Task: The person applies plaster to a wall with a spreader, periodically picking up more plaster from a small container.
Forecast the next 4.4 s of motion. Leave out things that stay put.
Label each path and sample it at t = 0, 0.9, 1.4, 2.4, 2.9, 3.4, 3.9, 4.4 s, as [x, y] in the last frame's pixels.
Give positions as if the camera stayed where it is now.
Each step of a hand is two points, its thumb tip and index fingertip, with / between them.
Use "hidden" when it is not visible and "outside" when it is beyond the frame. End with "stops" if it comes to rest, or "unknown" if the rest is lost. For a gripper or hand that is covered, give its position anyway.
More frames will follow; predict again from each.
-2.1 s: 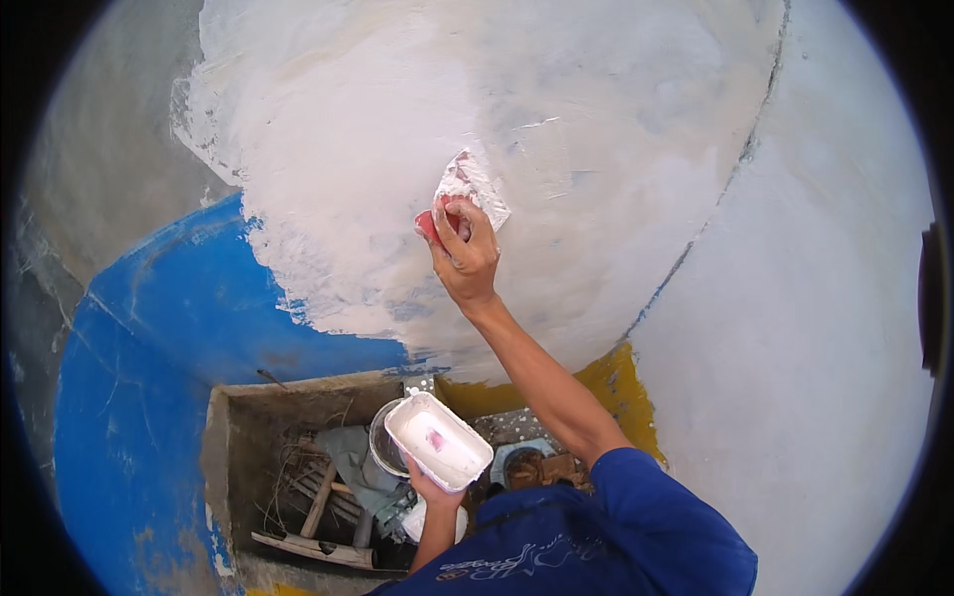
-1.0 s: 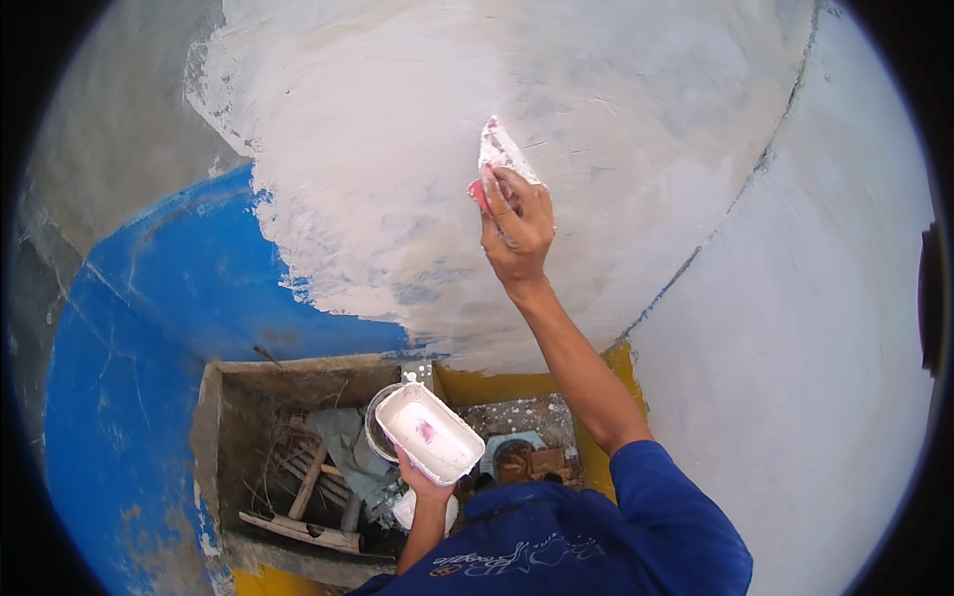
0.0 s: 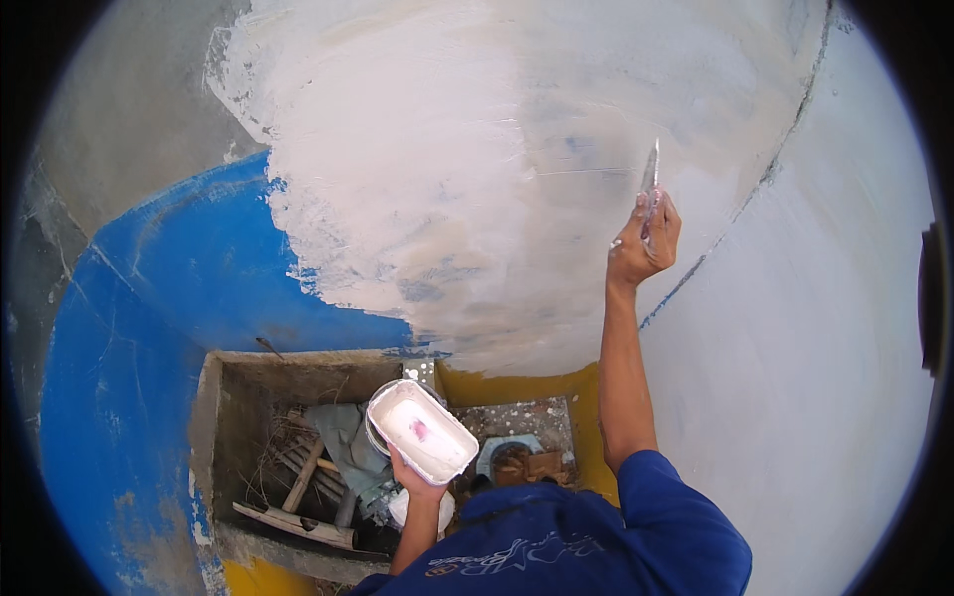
red plastic plaster spreader: [651, 182] [587, 261] [521, 366] [549, 319] [664, 205] [523, 183] [518, 180] [557, 206]
white rectangular plaster tub: [422, 432] [450, 426] [494, 400] [519, 407] [452, 423] [432, 434] stops
left hand: [388, 441]/[410, 416] [416, 431]/[440, 405] [449, 402]/[480, 373] [477, 401]/[513, 378] [421, 422]/[448, 397] [407, 431]/[428, 409] [401, 427]/[432, 408] [399, 428]/[431, 410]
right hand: [641, 198]/[653, 187] [599, 283]/[593, 290] [546, 373]/[528, 357] [572, 327]/[557, 314] [654, 225]/[662, 210] [514, 224]/[524, 190] [501, 222]/[508, 185] [551, 243]/[558, 213]

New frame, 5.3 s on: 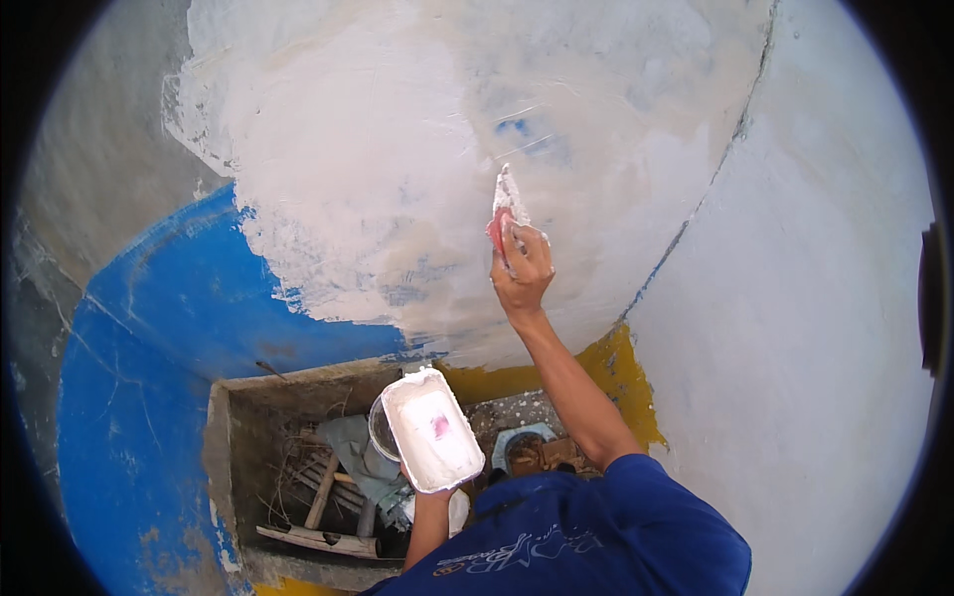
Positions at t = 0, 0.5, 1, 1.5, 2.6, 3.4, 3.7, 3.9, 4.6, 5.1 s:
red plastic plaster spreader: [507, 209] [496, 170] [453, 193] [502, 215] [480, 241] [615, 183] [551, 224] [524, 221] [476, 256] [476, 256]
right hand: [508, 244]/[509, 218] [507, 210]/[507, 184] [450, 237]/[449, 206] [509, 252]/[506, 227] [503, 266]/[496, 245] [612, 214]/[614, 192] [549, 255]/[544, 233] [526, 258]/[522, 233] [505, 277]/[496, 256] [504, 275]/[494, 255]

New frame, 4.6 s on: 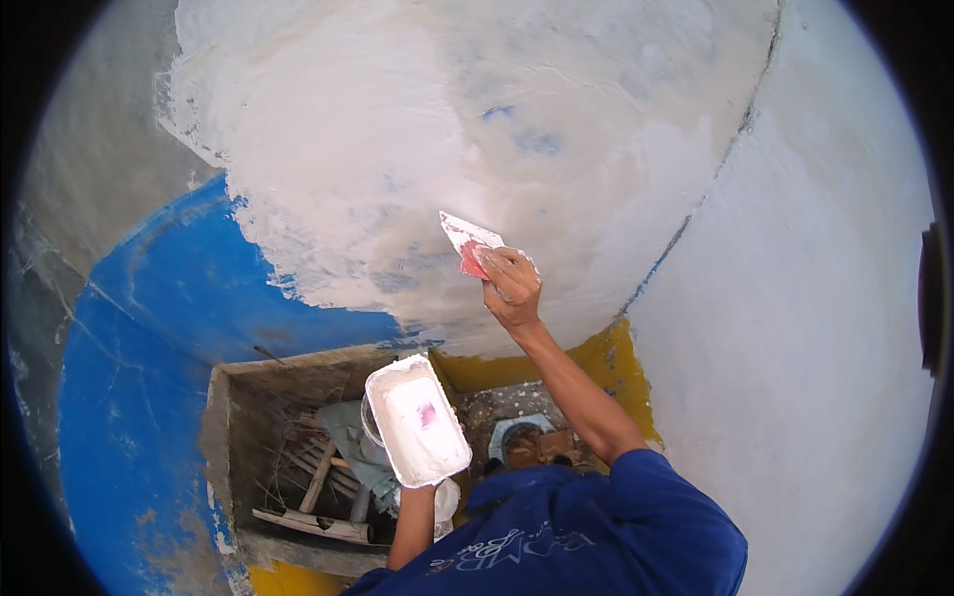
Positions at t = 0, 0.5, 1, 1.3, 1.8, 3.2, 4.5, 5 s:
red plastic plaster spreader: [473, 244] [472, 245] [503, 155] [599, 106] [590, 149] [611, 192] [606, 218] [633, 199]
right hand: [501, 267]/[492, 246] [500, 265]/[490, 244] [518, 196]/[505, 167] [581, 141]/[584, 112] [588, 184]/[589, 162] [613, 226]/[610, 205] [613, 243]/[612, 225] [641, 225]/[641, 202]

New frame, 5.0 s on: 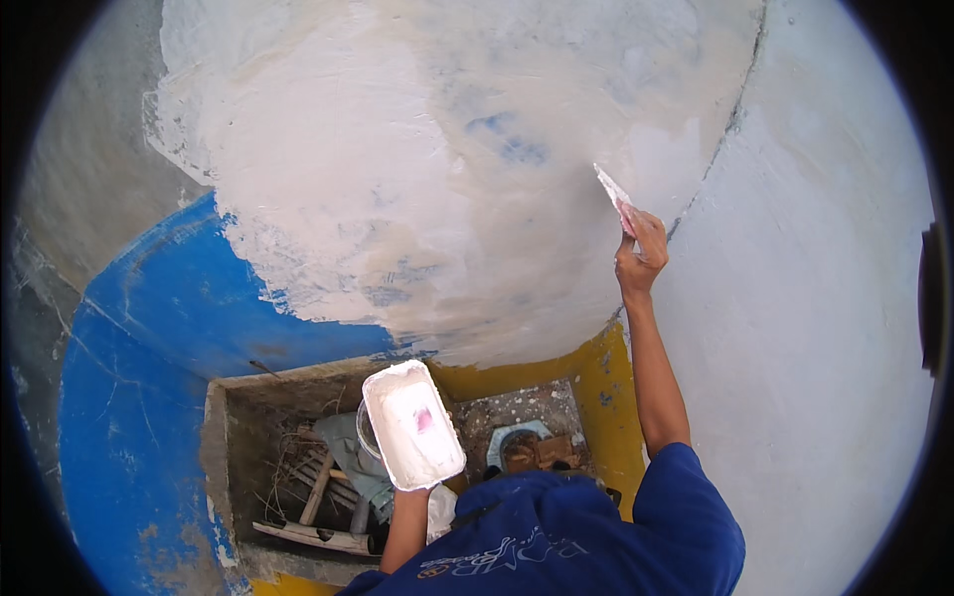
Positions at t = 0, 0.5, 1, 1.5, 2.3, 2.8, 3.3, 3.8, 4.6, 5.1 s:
red plastic plaster spreader: [619, 203] [618, 195] [598, 205] [582, 213] [528, 241] [523, 241] [529, 238] [515, 239] [533, 231] [509, 224]
right hand: [627, 228]/[626, 206] [625, 224]/[623, 200] [611, 235]/[603, 210] [603, 243]/[591, 220] [554, 269]/[541, 240] [550, 270]/[531, 246] [556, 264]/[537, 242] [537, 268]/[523, 243] [562, 254]/[548, 228] [528, 252]/[501, 233]

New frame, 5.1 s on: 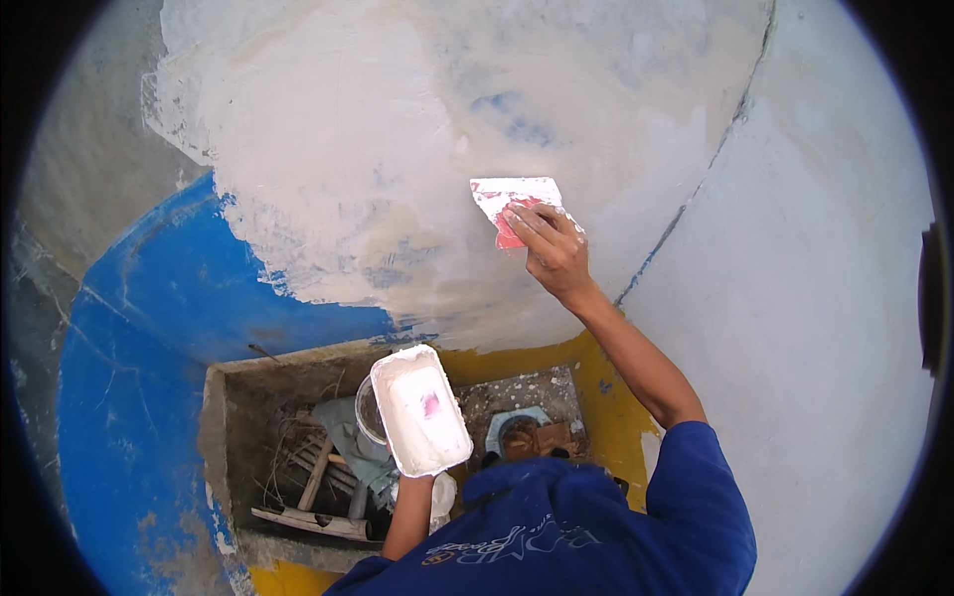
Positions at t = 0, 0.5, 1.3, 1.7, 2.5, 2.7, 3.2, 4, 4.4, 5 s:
red plastic plaster spreader: [516, 206] [442, 163] [474, 53] [469, 125] [488, 103] [481, 115] [463, 190] [512, 327] [504, 343] [546, 293]
white rectangular plaster tub: [420, 411] [423, 413] [421, 414] [422, 415] [422, 415] [421, 417] [419, 420] [469, 416] [486, 411] [498, 429]
left hand: [395, 409]/[429, 390] [398, 413]/[428, 394] [394, 419]/[424, 395] [393, 418]/[422, 395] [393, 420]/[420, 397] [393, 420]/[421, 396] [391, 423]/[417, 397] [424, 421]/[446, 393] [448, 414]/[471, 384] [453, 419]/[486, 399]
right hand: [534, 235]/[507, 215] [451, 196]/[429, 180] [497, 99]/[465, 67] [498, 153]/[466, 129] [512, 132]/[483, 107] [506, 145]/[480, 121] [485, 216]/[457, 196] [518, 335]/[513, 326] [525, 356]/[504, 342] [564, 300]/[552, 290]

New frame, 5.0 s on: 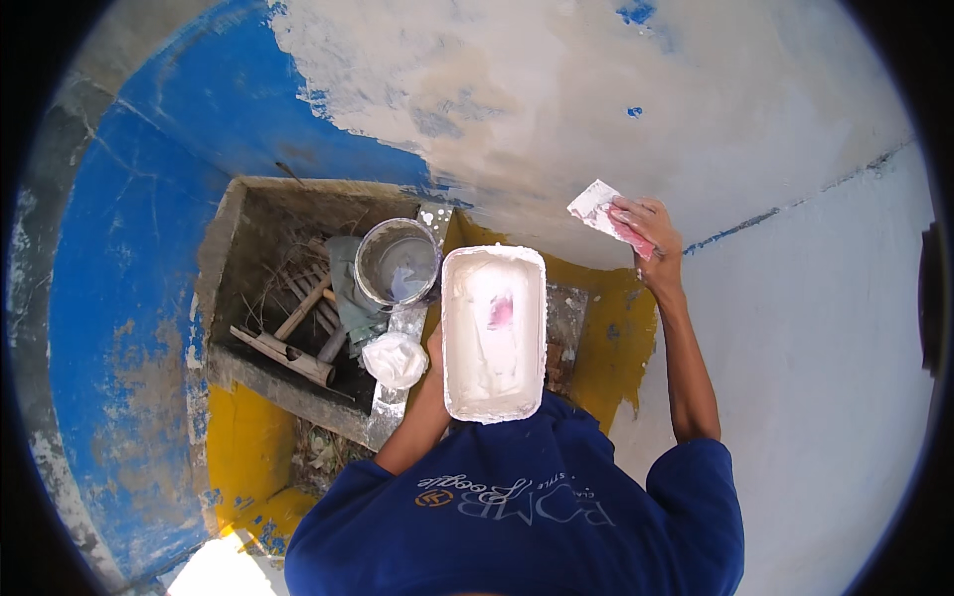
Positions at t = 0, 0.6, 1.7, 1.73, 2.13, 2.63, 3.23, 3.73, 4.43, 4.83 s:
red plastic plaster spreader: [608, 216] [566, 275] [555, 276] [560, 272] [600, 217] [611, 241] [513, 296] [504, 288] [503, 298] [613, 205]
white rectangular plaster tub: [493, 332] [502, 320] [499, 310] [499, 309] [495, 312] [488, 293] [492, 289] [497, 290] [500, 292] hidden
left hand: [453, 303]/[496, 296] [457, 300]/[488, 279] [442, 299]/[477, 273] [444, 298]/[479, 273] [444, 292]/[482, 264] [445, 284]/[493, 257] [435, 281]/[483, 254] [443, 275]/[488, 250] [445, 276]/[485, 254] unknown
right hand: [624, 234]/[616, 216] [574, 270]/[571, 255] [576, 303]/[560, 285] [578, 300]/[562, 280] [602, 248]/[596, 222] [623, 253]/[619, 241] [523, 308]/[535, 275] [518, 303]/[527, 270] [513, 304]/[514, 266] [620, 223]/[618, 215]

